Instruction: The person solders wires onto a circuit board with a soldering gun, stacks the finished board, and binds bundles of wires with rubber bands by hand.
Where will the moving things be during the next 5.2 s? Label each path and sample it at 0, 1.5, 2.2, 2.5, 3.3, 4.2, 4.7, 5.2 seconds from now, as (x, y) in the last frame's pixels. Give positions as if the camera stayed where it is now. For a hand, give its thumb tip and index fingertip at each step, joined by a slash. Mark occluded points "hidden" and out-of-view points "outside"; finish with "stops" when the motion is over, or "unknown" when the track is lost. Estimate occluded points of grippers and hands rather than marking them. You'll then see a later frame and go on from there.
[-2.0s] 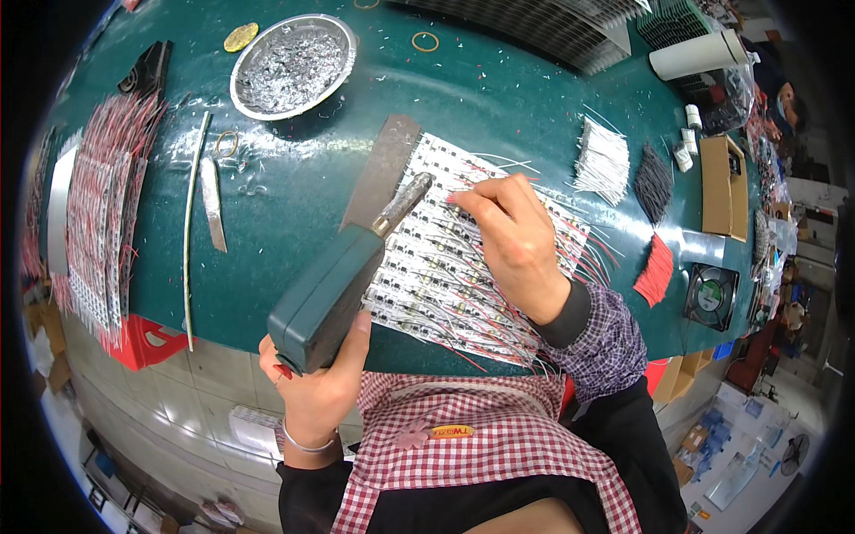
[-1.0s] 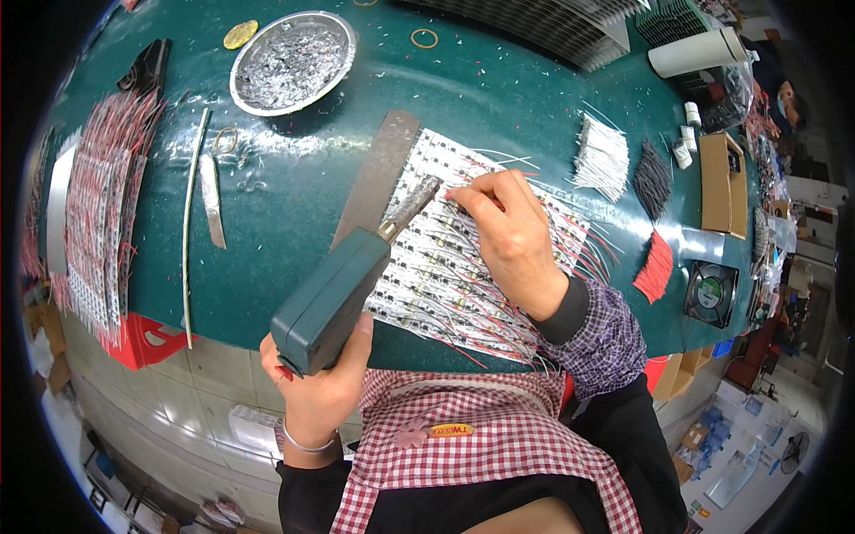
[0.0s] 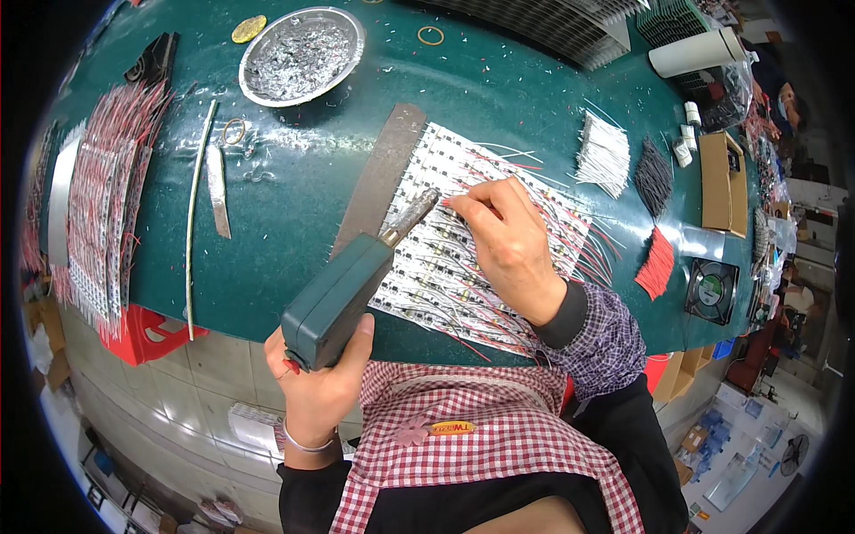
green soldering gun: (347, 284) (341, 303) (330, 309) (325, 315) (343, 321) (327, 335) (339, 337) (322, 343)
left hand: (369, 322)/(352, 318) (364, 341)/(351, 336) (354, 344)/(336, 332) (350, 348)/(332, 335) (359, 351)/(345, 343) (350, 365)/(337, 356) (358, 366)/(341, 359) (349, 373)/(331, 363)
right hand: (481, 222)/(462, 203) (467, 230)/(453, 218) (470, 231)/(452, 218) (474, 247)/(455, 232) (462, 241)/(446, 232) (459, 258)/(441, 250) stops

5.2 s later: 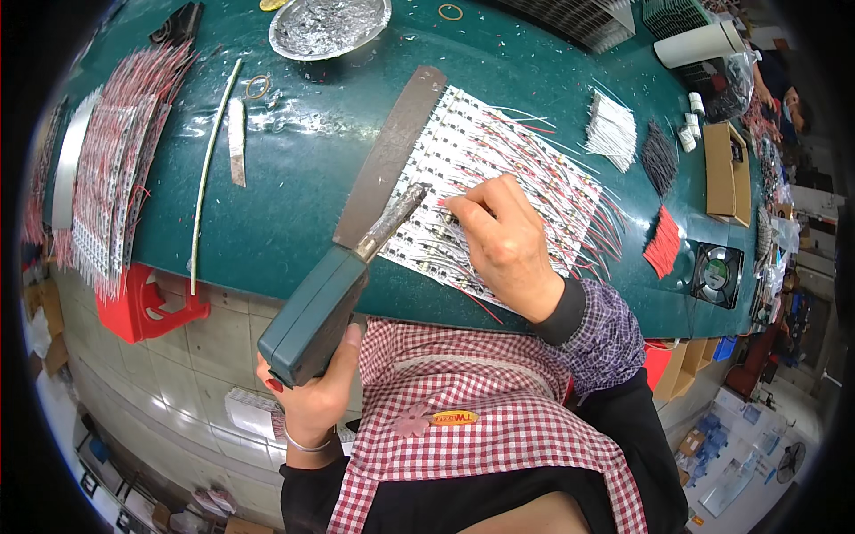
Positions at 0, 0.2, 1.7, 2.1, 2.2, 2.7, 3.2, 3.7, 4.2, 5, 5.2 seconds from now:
green soldering gun: (326, 296) (325, 298) (341, 306) (331, 309) (330, 310) (326, 316) (335, 318) (328, 320) (337, 313) (326, 323) (319, 325)
left hand: (352, 331)/(334, 318) (349, 333)/(333, 320) (359, 343)/(339, 322) (354, 339)/(339, 331) (353, 340)/(338, 331) (348, 351)/(325, 330) (350, 354)/(330, 337) (349, 355)/(329, 337) (364, 361)/(347, 344) (351, 352)/(336, 345) (343, 355)/(324, 340)
right hand: (470, 215)/(453, 203) (467, 223)/(452, 212) (464, 229)/(447, 218) (465, 228)/(446, 217) (464, 228)/(445, 217) (459, 238)/(445, 231) (455, 240)/(443, 231) (456, 240)/(443, 229) (458, 245)/(440, 228) (456, 252)/(443, 229) (461, 242)/(445, 230)

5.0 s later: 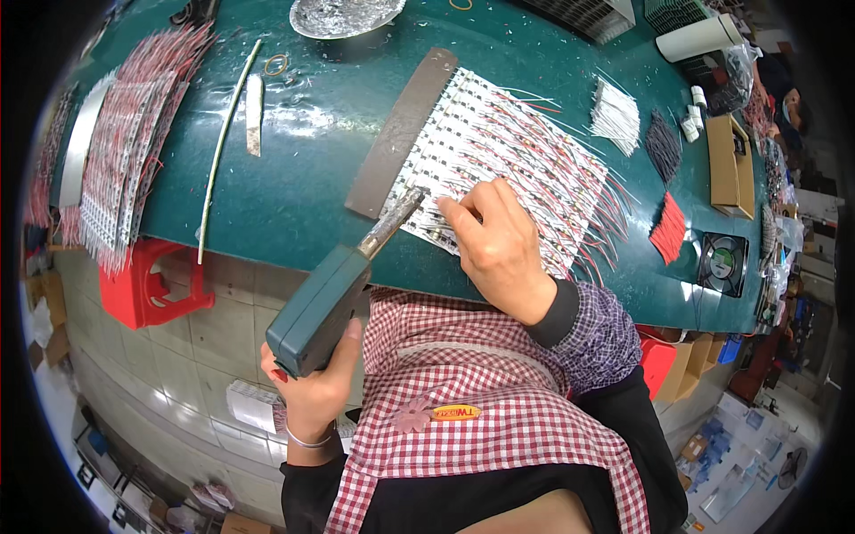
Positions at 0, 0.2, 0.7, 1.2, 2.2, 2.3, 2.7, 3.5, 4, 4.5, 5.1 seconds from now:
left hand: (353, 324)/(338, 317) (345, 328)/(327, 313) (351, 328)/(333, 311) (362, 318)/(346, 314) (356, 323)/(341, 315) (352, 325)/(337, 316) (352, 335)/(337, 331) (362, 344)/(333, 328) (352, 337)/(334, 333) (357, 338)/(335, 333) (346, 336)/(324, 321)

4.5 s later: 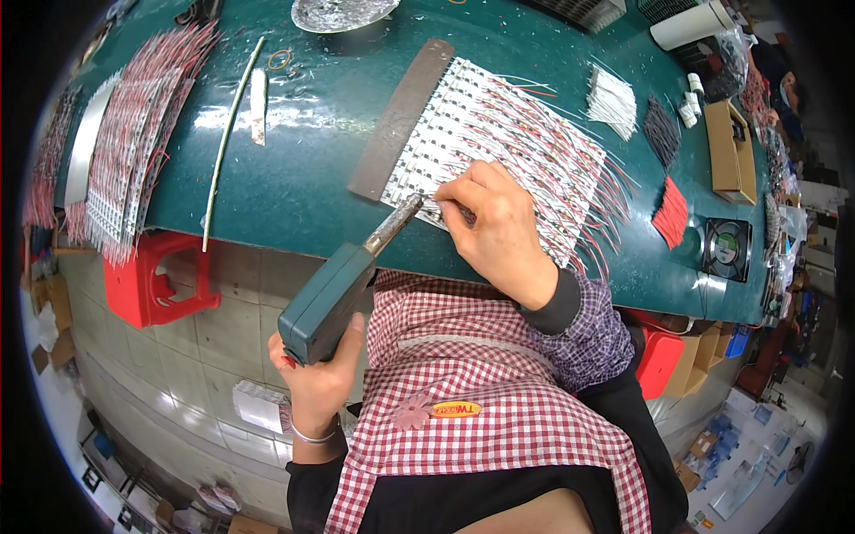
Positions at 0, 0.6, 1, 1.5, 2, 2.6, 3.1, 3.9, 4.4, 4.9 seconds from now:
green soldering gun: (338, 287) (319, 286) (205, 204) (232, 90) (239, 125) (242, 169) (255, 205) (294, 309) (323, 306) (336, 307)
left hand: (359, 323)/(338, 318) (348, 320)/(326, 306) (259, 231)/(221, 209) (253, 112)/(260, 108) (245, 156)/(262, 142) (257, 202)/(271, 188) (286, 242)/(286, 215) (332, 335)/(304, 307) (351, 338)/(329, 322) (359, 338)/(344, 330)
right hand: (454, 203)/(449, 199) (451, 204)/(446, 200) (447, 204)/(449, 199) (570, 261)/(591, 259) (653, 211)/(661, 213) (662, 211)/(667, 209) (693, 208)/(693, 205) (438, 217)/(447, 214) (444, 212)/(452, 212) (443, 211)/(451, 211)

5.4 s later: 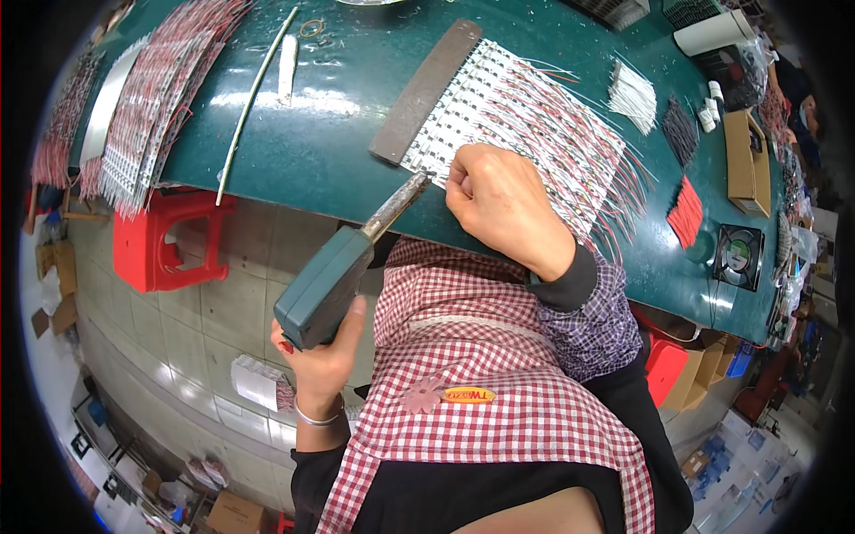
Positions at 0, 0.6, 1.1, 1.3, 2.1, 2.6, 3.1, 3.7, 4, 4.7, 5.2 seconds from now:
green soldering gun: (335, 271) (346, 268) (340, 269) (340, 268) (328, 269) (237, 158) (291, 224) (343, 278) (346, 280) (340, 277) (348, 274)
left hand: (357, 303)/(340, 291) (367, 302)/(353, 296) (362, 301)/(347, 293) (362, 299)/(347, 291) (353, 298)/(334, 287) (295, 169)/(266, 145) (333, 248)/(310, 215) (361, 305)/(352, 292) (369, 309)/(353, 294) (357, 303)/(347, 286) (363, 303)/(352, 284)

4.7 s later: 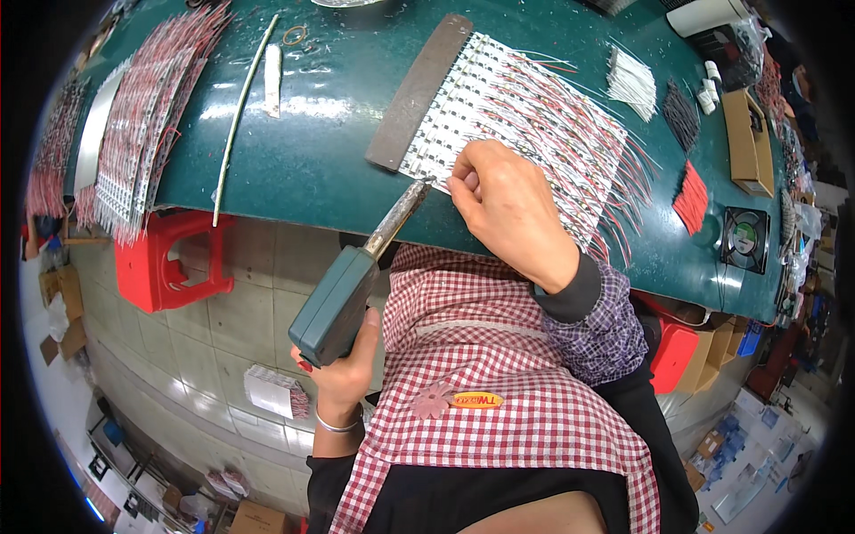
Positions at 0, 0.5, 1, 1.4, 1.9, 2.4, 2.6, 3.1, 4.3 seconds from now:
green soldering gun: (345, 290) (353, 288) (331, 293) (257, 216) (292, 111) (309, 99) (307, 98) (321, 89) hidden
white circuit board panel with wires: (514, 132) (514, 132) (514, 132) (514, 132) (503, 146) (508, 171) (533, 176) (657, 193) (493, 139)
left hand: (364, 315)/(352, 298) (370, 315)/(357, 296) (358, 317)/(342, 298) (297, 237)/(286, 208) (307, 113)/(328, 111) (329, 100)/(347, 102) (327, 102)/(346, 102) (337, 95)/(358, 100) (415, 221)/(392, 146)
right hand: (463, 181)/(470, 179) (462, 179)/(472, 179) (461, 176)/(470, 179) (517, 148)/(519, 140) (535, 94)/(555, 75) (538, 96)/(559, 96) (552, 93)/(574, 85) (681, 121)/(698, 106) (614, 58)/(602, 17)

